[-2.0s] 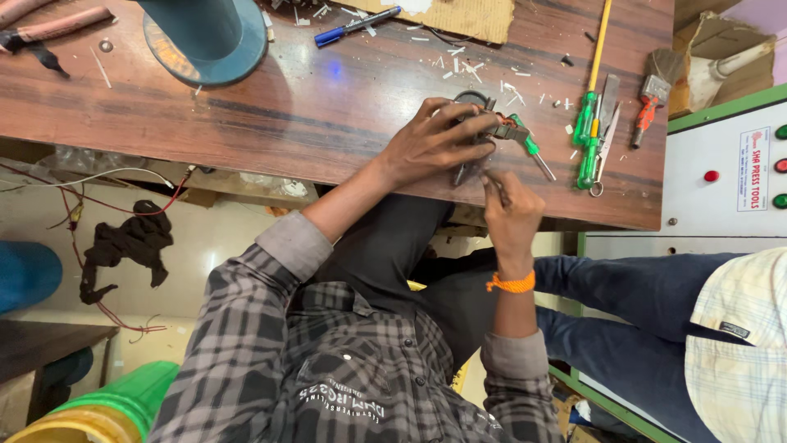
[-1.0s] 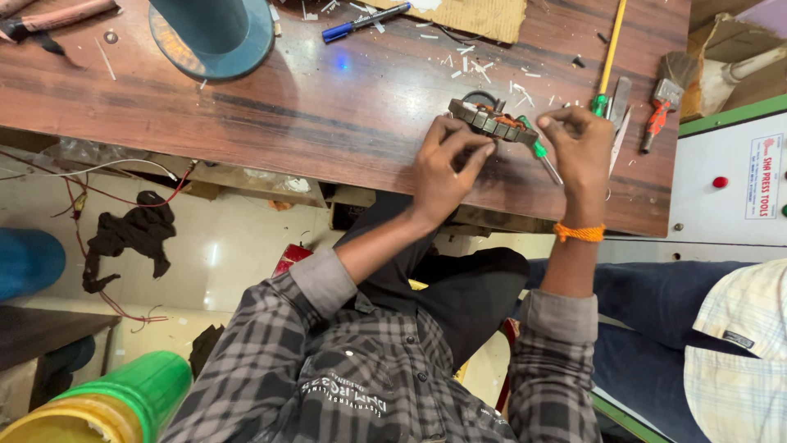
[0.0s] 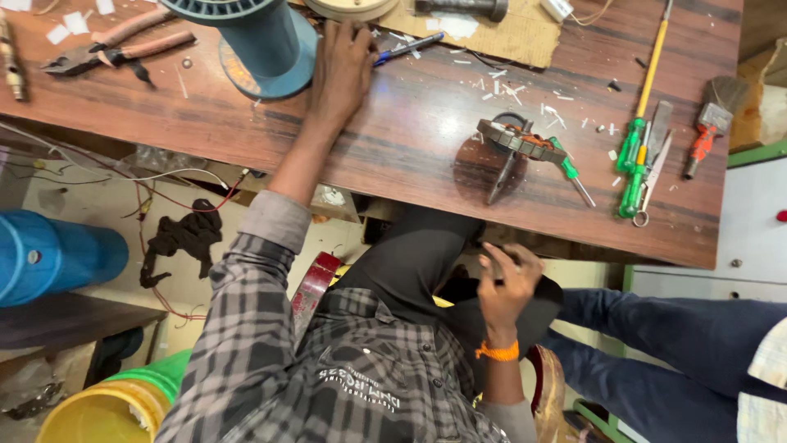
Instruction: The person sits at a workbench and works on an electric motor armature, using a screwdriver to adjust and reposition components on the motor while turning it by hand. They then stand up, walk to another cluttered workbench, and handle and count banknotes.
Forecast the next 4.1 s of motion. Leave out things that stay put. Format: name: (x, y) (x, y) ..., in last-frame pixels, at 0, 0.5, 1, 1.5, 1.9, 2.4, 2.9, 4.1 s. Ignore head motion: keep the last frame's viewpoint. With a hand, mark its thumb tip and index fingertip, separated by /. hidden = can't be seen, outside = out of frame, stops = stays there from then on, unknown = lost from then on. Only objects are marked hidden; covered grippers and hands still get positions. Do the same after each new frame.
ballpoint pen: (412, 46) (425, 140) (539, 407) (630, 88) (586, 60) (587, 60) (631, 58) (463, 217)
blue pen cap: (381, 58) (418, 147) (418, 260) (353, 143) (336, 130) (342, 130) (337, 122) (392, 192)
left hand: (377, 56)/(371, 42) (422, 164)/(427, 145) (395, 258)/(414, 251) (366, 144)/(361, 132) (346, 134)/(343, 131) (352, 133)/(348, 128) (347, 127)/(346, 116) (394, 204)/(405, 191)
right hand: (483, 255)/(488, 247) (461, 260)/(461, 231) (555, 405)/(535, 375) (599, 70)/(603, 64) (553, 62)/(556, 65) (555, 61)/(557, 67) (596, 40)/(592, 45) (447, 212)/(448, 206)

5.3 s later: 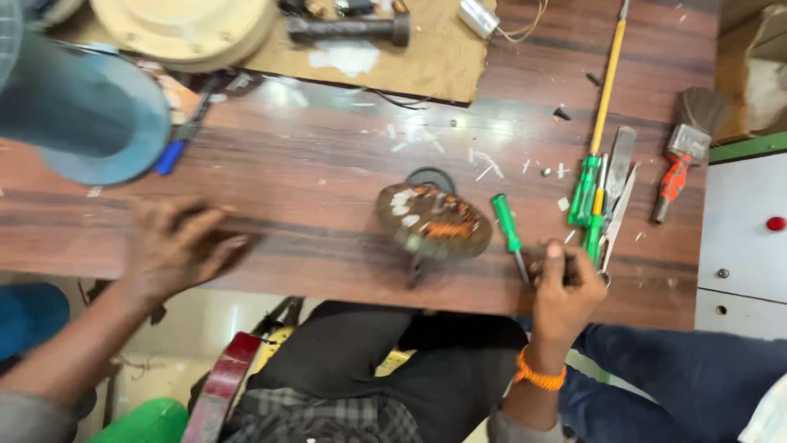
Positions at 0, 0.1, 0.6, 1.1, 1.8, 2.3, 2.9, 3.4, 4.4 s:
folded pale green banknotes: hidden hidden hidden outside (672, 93) (671, 144) (435, 153) (49, 232) outside
left hand: (231, 245)/(219, 216) (229, 255)/(210, 216) (238, 226)/(226, 222) (230, 202)/(226, 207) (127, 400)/(159, 399) outside (153, 436)/outside outside outside
right hand: (553, 247)/(544, 253) (541, 260)/(531, 264) (537, 260)/(528, 264) (682, 160)/(635, 152) (771, 134)/(750, 76) (738, 166)/(723, 123) (491, 131)/(443, 127) (51, 218)/(26, 222) outside

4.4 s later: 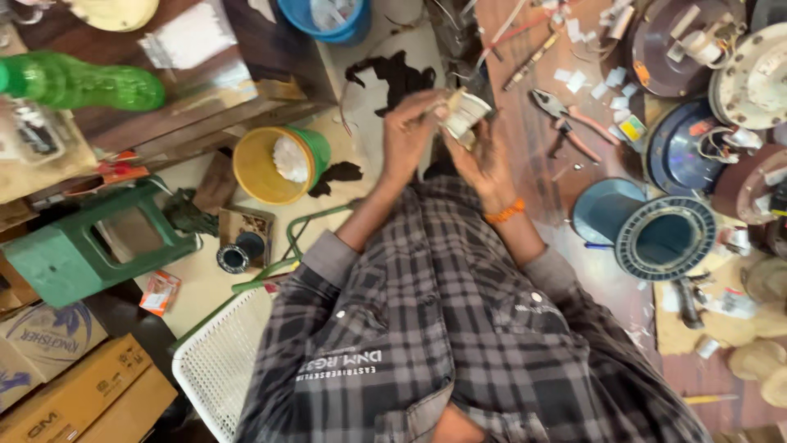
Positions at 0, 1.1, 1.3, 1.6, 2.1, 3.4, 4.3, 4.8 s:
folded pale green banknotes: (464, 114) (441, 71) (433, 70) (405, 62) (378, 31) (372, 14) outside outside
gold coins: hidden (562, 72) (560, 59) (517, 52) (458, 43) hidden hidden hidden
left hand: (445, 110)/(450, 96) (413, 84)/(422, 77) (407, 85)/(418, 76) (390, 74)/(401, 62) (365, 34)/(356, 21) (377, 20)/outside outside outside
right hand: (496, 106)/(464, 95) (591, 83)/(571, 52) (607, 68)/(572, 35) (567, 50)/(525, 29) (468, 33)/(459, 26) outside (504, 6)/(500, 11) outside

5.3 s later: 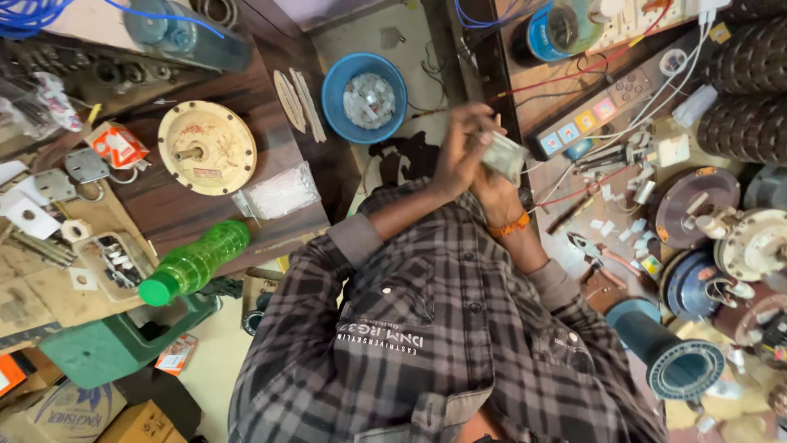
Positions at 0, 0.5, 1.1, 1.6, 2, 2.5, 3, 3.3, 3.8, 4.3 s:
folded pale green banknotes: (503, 155) (457, 128) (455, 140) (454, 149) (453, 157) (420, 100) hidden hidden hidden hidden
wooden cash drawer: (467, 74) (467, 74) (488, 74) (476, 80) (497, 91) stops
left hand: (491, 132)/(486, 104) (482, 104)/(502, 65) (477, 73)/(474, 77) (434, 89)/(439, 79) (455, 136)/(459, 121) (426, 99)/(424, 96) (491, 86)/(494, 78) (495, 75)/(485, 77) (489, 78)/(482, 82) (469, 83)/(470, 78)
right hand: (496, 132)/(484, 123) (510, 189)/(498, 187) (497, 177)/(487, 168) (507, 136)/(501, 122) (507, 153)/(491, 147) (510, 154)/(508, 140) (547, 229)/(537, 213) (575, 255)/(569, 241) (609, 225)/(593, 215) (618, 215)/(589, 208)

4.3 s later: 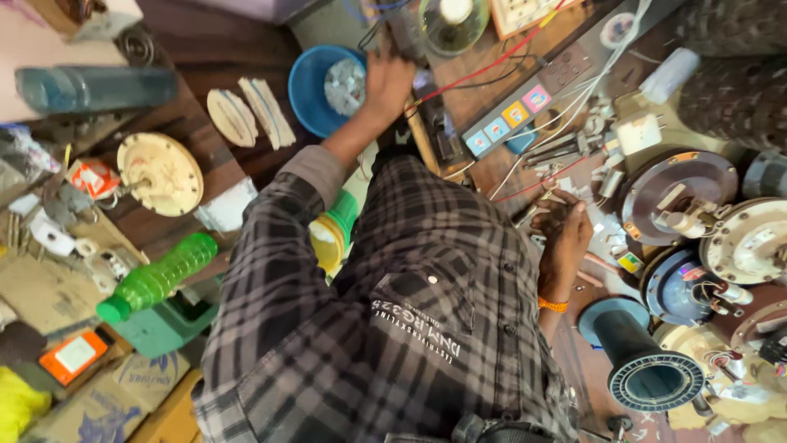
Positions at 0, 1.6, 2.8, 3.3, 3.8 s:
purple banknotes: hidden (480, 146) (572, 226) (595, 239) (498, 205)
left hand: (409, 68)/(410, 62) (480, 122)/(488, 117) (440, 164)/(421, 150) (435, 129)/(436, 121) (441, 156)/(432, 140)
right hand: (582, 205)/(556, 196) (517, 193)/(543, 169) (574, 217)/(567, 207) (607, 236)/(600, 223) (498, 202)/(502, 190)

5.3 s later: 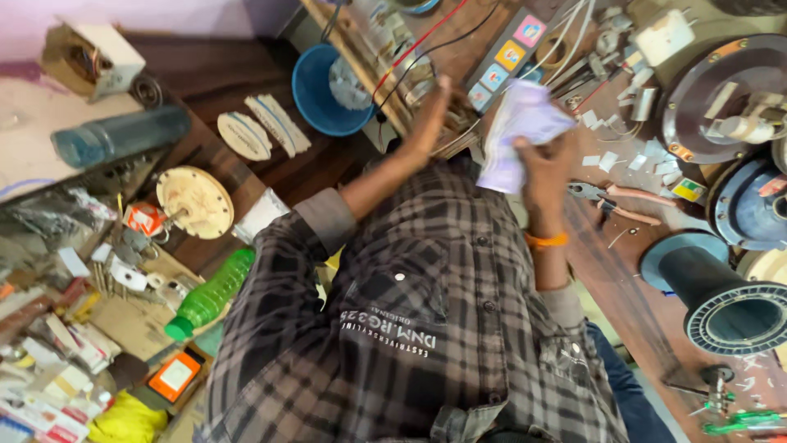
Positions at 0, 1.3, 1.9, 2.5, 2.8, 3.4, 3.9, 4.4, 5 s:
wooden cash drawer: (393, 68) (393, 68) (393, 68) (384, 48) (387, 11) (372, 25) (372, 25) (372, 25) (396, 25)
purple banknotes: (519, 133) (603, 226) (604, 179) (631, 170) (672, 185) (581, 185) (451, 106) (564, 192) (536, 242)
folded bundle of mixed banknotes: hidden (448, 128) (320, 65) (354, 60) (382, 29) (358, 43) (419, 104) (407, 84) (387, 87)
left hand: (454, 86)/(465, 88) (452, 116)/(444, 100) (304, 60)/(314, 61) (353, 45)/(347, 44) (377, 10)/(379, 13) (346, 35)/(353, 28) (412, 92)/(426, 84) (412, 61)/(416, 46) (410, 56)/(413, 56)
right hand: (520, 141)/(548, 111) (588, 217)/(590, 214) (593, 168)/(606, 169) (618, 162)/(630, 163) (655, 173)/(661, 179) (576, 172)/(584, 153) (447, 101)/(453, 88) (552, 183)/(556, 176) (533, 231)/(536, 229)

